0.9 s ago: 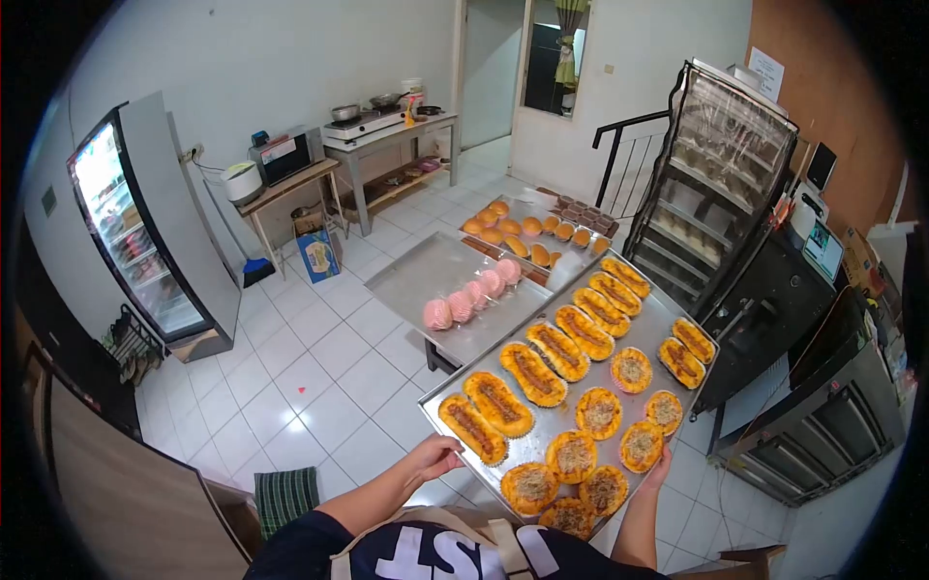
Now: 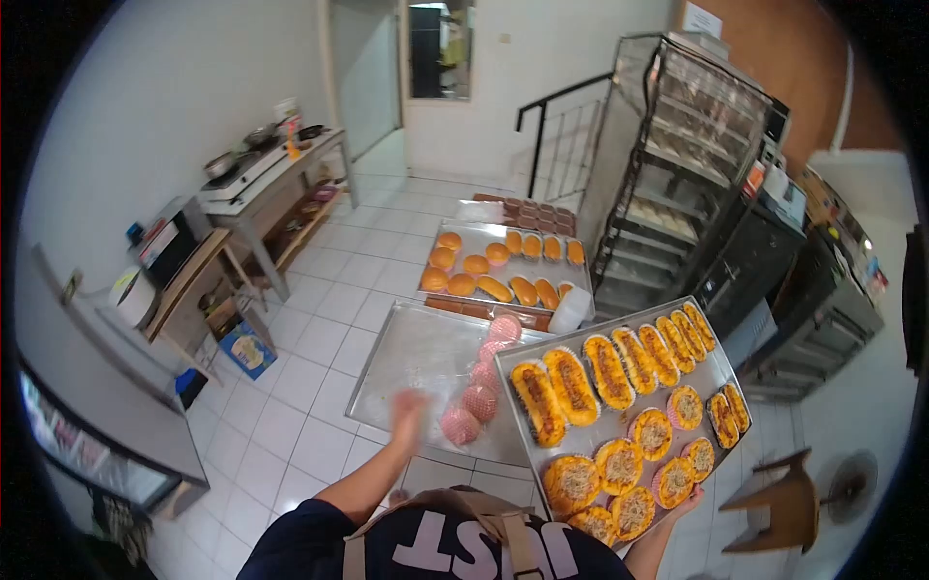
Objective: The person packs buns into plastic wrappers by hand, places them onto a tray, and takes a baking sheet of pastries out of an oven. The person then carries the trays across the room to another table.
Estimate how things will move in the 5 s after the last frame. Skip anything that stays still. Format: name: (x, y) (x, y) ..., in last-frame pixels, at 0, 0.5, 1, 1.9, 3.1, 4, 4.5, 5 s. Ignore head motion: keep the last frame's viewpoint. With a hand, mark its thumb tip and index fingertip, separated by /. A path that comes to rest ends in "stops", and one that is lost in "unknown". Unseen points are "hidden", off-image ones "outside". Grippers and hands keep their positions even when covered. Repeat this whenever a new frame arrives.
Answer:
metal tray of orange topped pastries: (624, 423) (618, 385) (636, 377) (542, 337) (507, 323) (509, 318) (506, 294) (506, 294)
metal tray with pink wrapped buns: (447, 383) (479, 335) (471, 336) (309, 312) (335, 282) (340, 290) (355, 253) (330, 212)
left hand: (426, 400)/(414, 390) (417, 388)/(424, 387) (383, 377)/(388, 374) (233, 398)/(240, 394) (242, 328)/(250, 328) (251, 337)/(259, 337) (276, 285)/(283, 280) (266, 241)/(268, 243)
right hand: (702, 481)/(691, 459) (652, 469)/(660, 455) (663, 461)/(669, 448) (562, 380)/(565, 367) (537, 373)/(526, 360) (539, 365)/(526, 351) (576, 346)/(582, 367) (390, 221)/(402, 228)

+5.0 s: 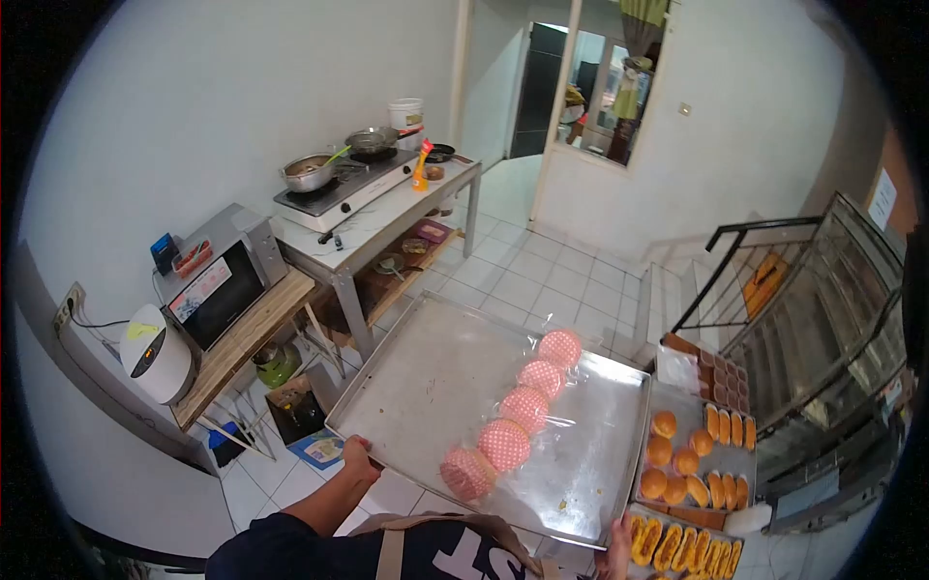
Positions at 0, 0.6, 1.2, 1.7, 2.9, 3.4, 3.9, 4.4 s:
metal tray with pink wrapped buns: (496, 416) (396, 273) (293, 206) (265, 211) (252, 233) (252, 234) (252, 234) hidden
plastic container of red sauce with teal spoon: (192, 258) (192, 258) (192, 258) (184, 266) (176, 276) (177, 281) (177, 281) hidden
left hand: (366, 439)/(369, 437) (273, 296)/(289, 296) (172, 269)/(171, 278) (167, 280)/(168, 285) (160, 289)/(164, 295) (151, 282)/(146, 303) (257, 178)/(228, 166) (503, 308)/(516, 270)
right hand: (616, 520)/(620, 509) (529, 335)/(524, 309) (340, 225)/(343, 211) (278, 229)/(289, 217) (232, 273)/(234, 278) (233, 266)/(236, 271) (366, 254)/(368, 256) (547, 493)/(552, 492)

